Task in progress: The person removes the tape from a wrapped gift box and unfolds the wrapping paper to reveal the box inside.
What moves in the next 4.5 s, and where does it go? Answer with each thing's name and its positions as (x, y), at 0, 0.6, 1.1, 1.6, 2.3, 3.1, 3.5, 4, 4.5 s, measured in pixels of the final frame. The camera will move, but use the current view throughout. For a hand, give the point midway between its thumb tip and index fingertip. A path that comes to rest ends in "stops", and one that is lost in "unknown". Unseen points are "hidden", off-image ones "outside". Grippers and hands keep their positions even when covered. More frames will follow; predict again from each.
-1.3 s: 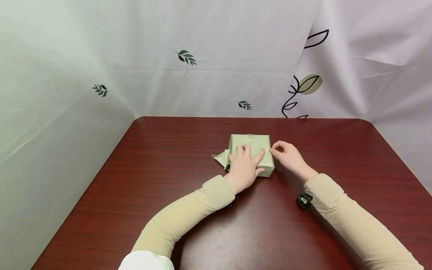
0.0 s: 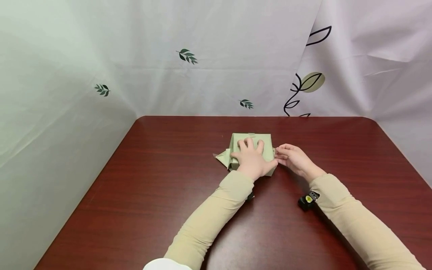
left hand: (268, 151) (269, 150) (268, 150) (268, 151) (269, 150) (245, 151) stops
right hand: (276, 151) (287, 157) (291, 158) (285, 151) (269, 144) stops

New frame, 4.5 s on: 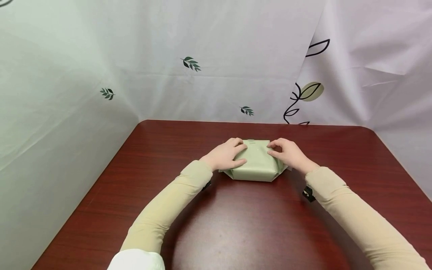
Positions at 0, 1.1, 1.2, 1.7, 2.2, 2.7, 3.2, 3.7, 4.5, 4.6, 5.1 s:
light green wrapping paper: (255, 160) (256, 168) (256, 169) (255, 174) (253, 183) (253, 187) stops
right hand: (266, 150) (267, 169) (267, 171) (267, 195) (269, 223) (270, 232) (265, 228) (269, 171) (268, 166) (269, 164) (277, 153)

